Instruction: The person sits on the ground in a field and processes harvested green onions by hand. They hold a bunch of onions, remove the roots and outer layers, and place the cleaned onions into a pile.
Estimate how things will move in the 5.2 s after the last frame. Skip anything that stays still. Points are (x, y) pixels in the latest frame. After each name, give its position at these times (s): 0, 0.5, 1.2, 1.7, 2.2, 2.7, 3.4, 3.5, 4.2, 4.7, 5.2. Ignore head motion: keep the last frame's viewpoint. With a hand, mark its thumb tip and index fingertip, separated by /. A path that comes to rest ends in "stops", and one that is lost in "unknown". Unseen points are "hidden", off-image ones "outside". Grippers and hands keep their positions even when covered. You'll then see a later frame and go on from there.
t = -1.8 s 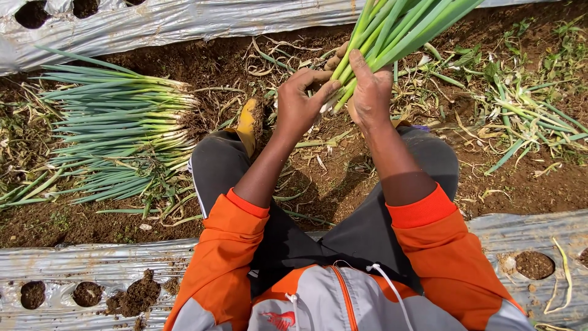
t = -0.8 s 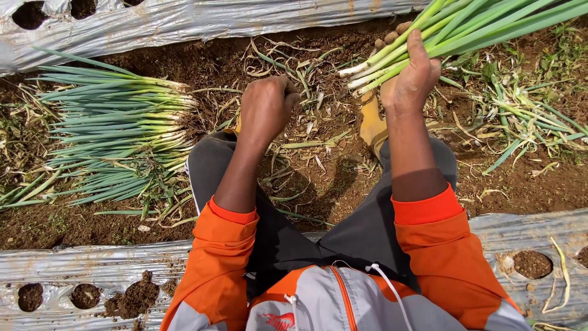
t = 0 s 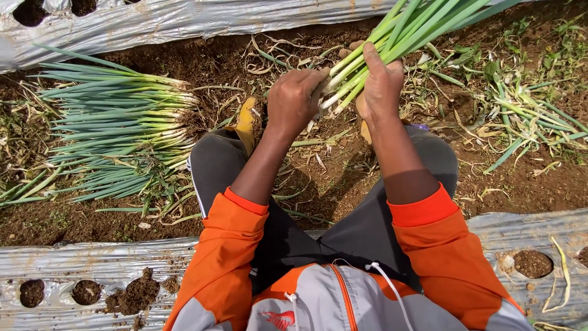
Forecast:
bunch of green onions: (404, 37) (427, 39) (432, 31) (446, 29) (493, 21) (330, 41) (280, 31) (287, 27) (347, 32) (358, 62) (361, 70)
left hand: (326, 80)/(326, 71) (320, 74)/(315, 66) (324, 84)/(320, 64) (322, 82)/(323, 77) (294, 87)/(297, 91) (321, 91)/(320, 63) (311, 74)/(291, 57) (307, 78)/(288, 58) (309, 101)/(306, 69) (303, 110)/(312, 77) (302, 103)/(312, 76)
right hand: (366, 45)/(379, 50) (379, 46)/(382, 55) (388, 42)/(399, 55) (409, 33)/(407, 22) (474, 11)/outside (328, 87)/(315, 80) (309, 110)/(312, 91) (327, 78)/(326, 62) (456, 35)/(454, 32) (464, 38)/(469, 16) (445, 55)/(454, 39)

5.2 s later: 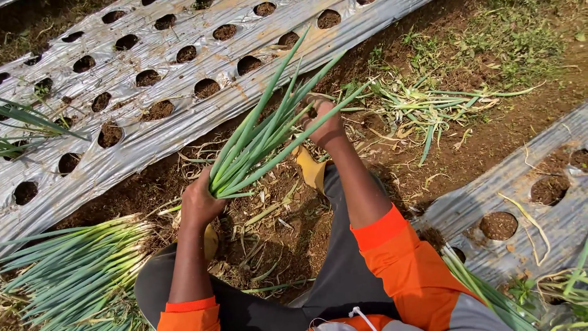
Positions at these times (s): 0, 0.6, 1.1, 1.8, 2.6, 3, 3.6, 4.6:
bunch of green onions: (253, 147) (252, 144) (255, 142) (112, 141) (111, 154) (125, 159) (173, 123) outside
left hand: (219, 194)/(216, 171) (214, 192)/(215, 169) (218, 190)/(218, 167) (173, 146)/(164, 151) (174, 141)/(184, 151) (185, 145)/(194, 149) (233, 165)/(230, 164) (441, 263)/(453, 238)
right hand: (303, 111)/(304, 98) (302, 115)/(303, 108) (346, 84)/(343, 89) (251, 136)/(248, 131) (254, 137)/(239, 139) (245, 140)/(233, 144) (244, 181)/(251, 153) (571, 307)/(560, 297)

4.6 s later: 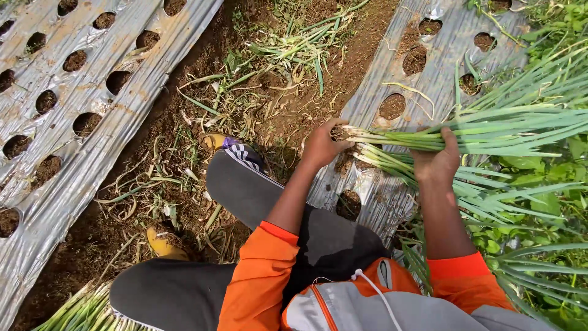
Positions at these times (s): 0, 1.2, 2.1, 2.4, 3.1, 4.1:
bunch of green onions: (469, 136) (452, 162) (442, 170) (439, 168) (433, 166) hidden
left hand: (347, 150)/(346, 126) (325, 148)/(316, 134) (325, 149)/(318, 138) (326, 150)/(319, 139) (316, 144)/(310, 128) outside
right hand: (443, 129)/(438, 128) (445, 147)/(445, 159) (433, 154)/(436, 168) (435, 157)/(436, 169) (349, 152)/(363, 133) (183, 169)/(176, 167)

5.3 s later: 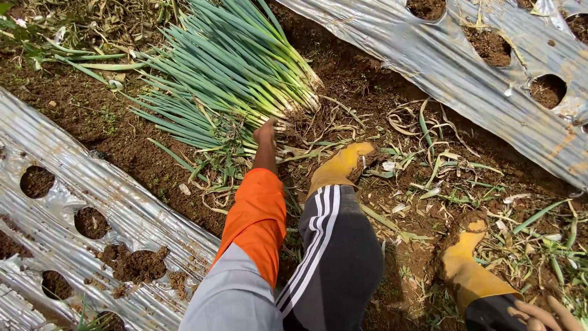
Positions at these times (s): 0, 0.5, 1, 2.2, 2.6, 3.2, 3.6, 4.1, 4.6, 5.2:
bunch of green onions: (230, 99) (230, 99) (208, 106) (553, 200) (582, 237) outside outside outside outside outside
left hand: (277, 122)/(271, 129) (263, 120)/(260, 128) (249, 128)/(245, 134) (500, 282)/(482, 250) (498, 299)/(496, 242) (508, 324)/(488, 289) (490, 318)/(485, 279) (484, 306)/(477, 279) (480, 301)/(477, 276) (486, 308)/(470, 274)
right hand: (535, 321)/(550, 295) (539, 319)/(555, 302) outside/(561, 321) (508, 249)/(522, 224) (523, 245)/(534, 233) (557, 245)/(558, 245) (566, 268)/(560, 255) (578, 264)/(574, 243) (578, 263)/(576, 248) (581, 262)/(581, 247)

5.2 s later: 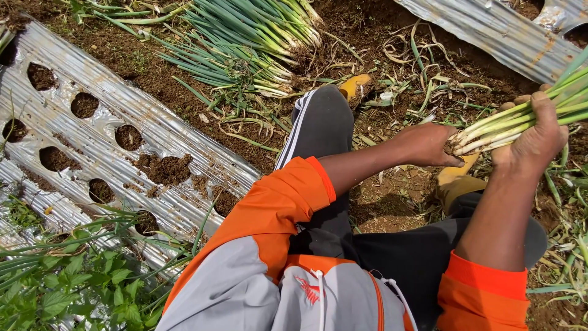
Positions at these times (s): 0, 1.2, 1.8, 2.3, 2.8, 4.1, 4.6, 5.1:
bunch of green onions: (551, 109) (455, 73) (462, 70) (468, 21) (459, 59) (446, 56) (443, 56) (453, 51)
left hand: (460, 167)/(450, 148) (470, 98)/(452, 78) (466, 108)/(449, 77) (419, 61)/(436, 15) (399, 61)/(422, 35) (386, 51)/(407, 29) (385, 52)/(402, 34) (394, 61)/(416, 40)
right hand: (533, 99)/(535, 91) (436, 113)/(477, 90) (454, 116)/(484, 84) (573, 106)/(584, 95) outside outside outside outside

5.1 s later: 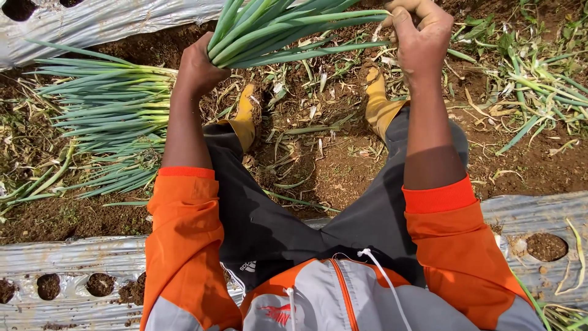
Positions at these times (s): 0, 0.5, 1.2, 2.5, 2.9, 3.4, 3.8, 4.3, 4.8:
bunch of green onions: (262, 32) (275, 36) (282, 25) (236, 11) (247, 12) (247, 15) (238, 13) (222, 22) (228, 23)
left hand: (227, 74)/(228, 46) (235, 77)/(238, 45) (235, 78)/(238, 51) (210, 77)/(207, 50) (215, 78)/(213, 49) (213, 79)/(213, 51) (212, 78)/(207, 49) (200, 78)/(193, 48) (203, 80)/(198, 49)
right hand: (395, 7)/(387, 4) (349, 40)/(353, 35) (368, 11)/outside outside outside outside outside (354, 9)/(350, 2) (360, 14)/(350, 8)

